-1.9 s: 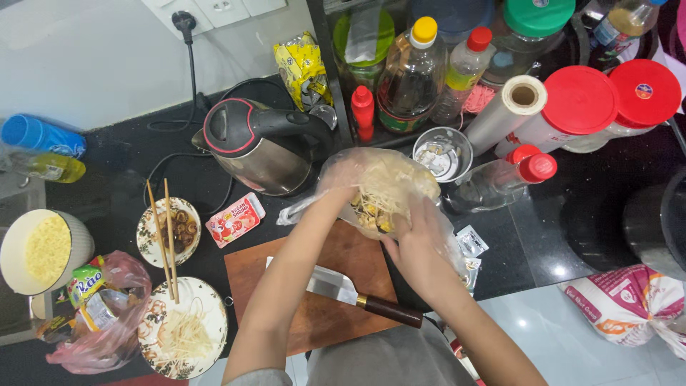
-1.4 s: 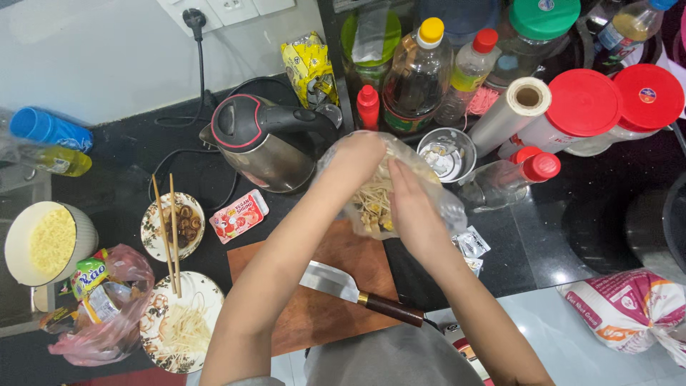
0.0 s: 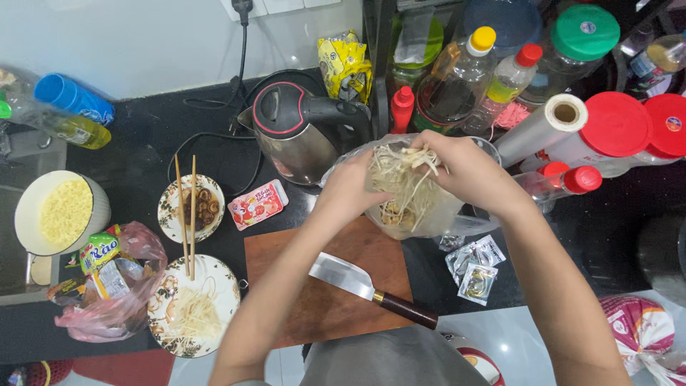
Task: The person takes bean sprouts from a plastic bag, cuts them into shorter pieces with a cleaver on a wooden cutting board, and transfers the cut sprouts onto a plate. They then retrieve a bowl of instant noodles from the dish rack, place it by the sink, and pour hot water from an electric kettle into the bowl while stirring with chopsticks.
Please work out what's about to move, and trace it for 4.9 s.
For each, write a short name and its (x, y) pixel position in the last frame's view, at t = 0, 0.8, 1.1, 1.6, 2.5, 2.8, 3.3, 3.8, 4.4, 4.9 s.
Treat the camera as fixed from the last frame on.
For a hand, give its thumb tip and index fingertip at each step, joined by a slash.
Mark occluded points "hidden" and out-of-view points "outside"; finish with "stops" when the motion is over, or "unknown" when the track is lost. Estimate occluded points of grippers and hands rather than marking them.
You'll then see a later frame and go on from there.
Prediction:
cleaver with dark wooden handle: (364, 288) (364, 288) (364, 288) (364, 288) (378, 302) (391, 312) (380, 296) (359, 298) (342, 291) (349, 292)
bunch of bean sprouts: (394, 174) (395, 181) (394, 191) (400, 214) (309, 270) (314, 270) stops
left hand: (387, 199)/(371, 155) (411, 196)/(410, 178) (404, 198)/(405, 181) (415, 199)/(420, 191) (302, 277)/(300, 256) (321, 294)/(307, 258) (314, 294)/(305, 251) (315, 297)/(304, 259) (303, 288)/(305, 263) (318, 296)/(304, 263)
right hand: (418, 171)/(414, 151) (411, 184)/(413, 156) (408, 188)/(412, 167) (426, 189)/(418, 181) (385, 327)/(393, 295) (406, 344)/(418, 308) (386, 324)/(386, 292) (372, 337)/(370, 302) (357, 340)/(349, 300) (360, 334)/(363, 295)

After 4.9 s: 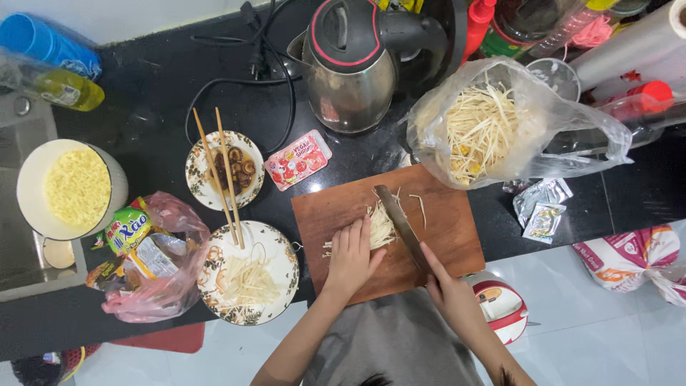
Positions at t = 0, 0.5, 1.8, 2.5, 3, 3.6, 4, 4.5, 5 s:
cleaver with dark wooden handle: (412, 242) (399, 259) (388, 259) (377, 250) (380, 253) (372, 270) (364, 262) (376, 269) (451, 241)
left hand: (380, 250)/(364, 217) (370, 238)/(364, 230) (353, 239)/(350, 226) (358, 235)/(352, 234) (349, 238)/(345, 228) (341, 245)/(333, 238) (344, 244)/(338, 243) (341, 247)/(337, 241) (380, 244)/(348, 219)
right hand: (429, 282)/(429, 244) (423, 310)/(415, 273) (413, 311)/(406, 273) (404, 300)/(391, 260) (403, 295)/(397, 261) (399, 323)/(389, 281) (395, 312)/(380, 273) (395, 307)/(391, 266) (457, 270)/(463, 232)

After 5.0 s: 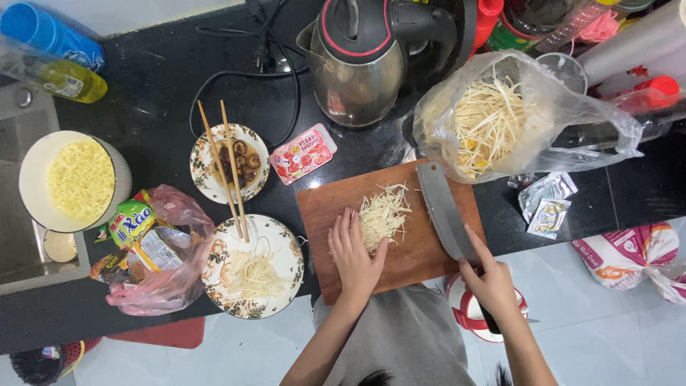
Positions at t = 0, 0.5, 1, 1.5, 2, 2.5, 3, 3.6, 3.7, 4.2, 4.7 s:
cleaver with dark wooden handle: (457, 236) (453, 215) (424, 214) (403, 227) (400, 232) (333, 249) (274, 255) (405, 195) (406, 196) (388, 237) (417, 266)
bunch of bean sprouts: (381, 218) (378, 215) (380, 210) (370, 215) (369, 217) (301, 242) (269, 258) (252, 253) (249, 269) stops
left hand: (386, 238)/(354, 213) (373, 232)/(345, 214) (394, 213)/(354, 200) (379, 208)/(349, 197) (375, 209)/(347, 195) (298, 233)/(269, 224) (249, 255)/(230, 250) (265, 247)/(248, 241) (254, 250)/(228, 248) (309, 239)/(297, 220) (361, 239)/(337, 215)
right hand: (462, 264)/(468, 227) (471, 245)/(470, 209) (446, 240)/(435, 205) (422, 251)/(407, 216) (415, 256)/(402, 218) (354, 270)/(331, 235) (333, 275)/(298, 255) (427, 215)/(417, 185) (427, 216)/(417, 186) (426, 251)/(407, 229) (428, 292)/(432, 259)

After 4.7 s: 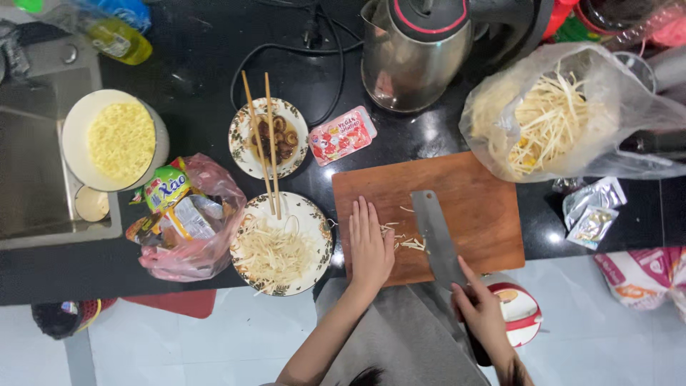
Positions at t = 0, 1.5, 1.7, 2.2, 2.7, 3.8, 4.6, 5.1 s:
cleaver with dark wooden handle: (445, 264) (322, 253) (398, 244) (458, 228) (456, 227) (463, 229) (473, 246) (513, 242)
bunch of bean sprouts: hidden hidden hidden hidden hidden (511, 123) (555, 134) (443, 203)
left hand: (391, 230)/(369, 203) (268, 253)/(250, 242) (297, 250)/(285, 246) (371, 265)/(367, 256) (266, 246)/(258, 236) (514, 123)/(495, 116) (551, 146)/(527, 136) (423, 232)/(416, 212)
right hand: (454, 291)/(461, 258) (365, 286)/(350, 260) (420, 274)/(417, 242) (475, 254)/(477, 223) (474, 255)/(472, 224) (473, 248)/(468, 221) (493, 272)/(493, 233) (534, 285)/(531, 255)

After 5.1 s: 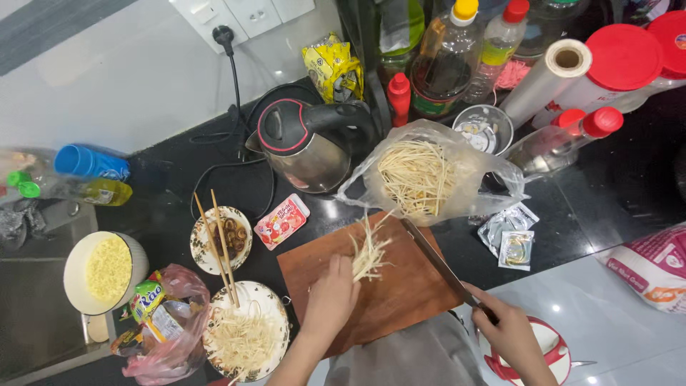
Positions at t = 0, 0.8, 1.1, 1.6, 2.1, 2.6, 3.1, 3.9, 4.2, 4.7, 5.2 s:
cleaver with dark wooden handle: (448, 274) (404, 296) (377, 297) (367, 292) (366, 293) (427, 317) (392, 319) (367, 331) (346, 320) (261, 330) (280, 295)
bunch of bean sprouts: (367, 255) (354, 271) (353, 270) (353, 268) (354, 269) (352, 274) (359, 279) (358, 274) (323, 271) (223, 326) (245, 313)
left hand: (356, 285)/(345, 269) (364, 291)/(339, 257) (353, 296)/(337, 281) (343, 293)/(337, 289) (341, 296)/(336, 291) (337, 289)/(330, 281) (361, 282)/(360, 247) (365, 286)/(355, 260) (330, 282)/(315, 259) (233, 326)/(210, 325) (236, 310)/(219, 304)
right hand: (476, 312)/(467, 283) (428, 330)/(421, 298) (403, 349)/(396, 308) (390, 347)/(380, 306) (389, 346)/(377, 307) (433, 353)/(443, 312) (396, 351)/(409, 313) (367, 355)/(376, 316) (350, 348)/(349, 305) (295, 347)/(262, 322) (326, 314)/(296, 290)

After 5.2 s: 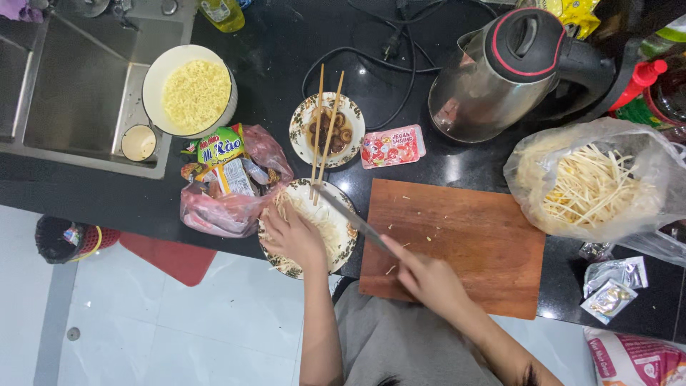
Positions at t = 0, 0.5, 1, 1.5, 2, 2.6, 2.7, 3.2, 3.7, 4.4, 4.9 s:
clear plastic bag of bean sprouts: (592, 182) (592, 182) (592, 182) (592, 182) (592, 182) (592, 182) (592, 182) (592, 182) (552, 198) (590, 200) (590, 200)
cleaver with dark wooden handle: (367, 231) (464, 242) (467, 250) (463, 255) (479, 274) (482, 287) (479, 285) (477, 277) (486, 277) (498, 302) (494, 298)
bunch of bean sprouts: (311, 225) (303, 238) stops
bunch of bean sprouts: hidden hidden hidden hidden hidden hidden hidden hidden hidden (605, 257) (447, 243)
left hand: (298, 217)/(285, 202) (270, 217)/(273, 214) (313, 268)/(300, 266) (302, 261)/(298, 259) (472, 256)/(477, 239) (557, 179)/(578, 167) (552, 183)/(558, 171) (574, 180)/(564, 179) (581, 176)/(576, 173) (568, 246)/(552, 238) (430, 255)/(426, 240)
right hand: (403, 274)/(389, 236) (479, 279)/(478, 242) (481, 289)/(481, 255) (476, 294)/(477, 261) (487, 317)/(492, 283) (487, 321)/(485, 292) (487, 320)/(485, 291) (490, 320)/(487, 289) (493, 322)/(498, 289) (503, 343)/(513, 307) (499, 346)/(511, 315)

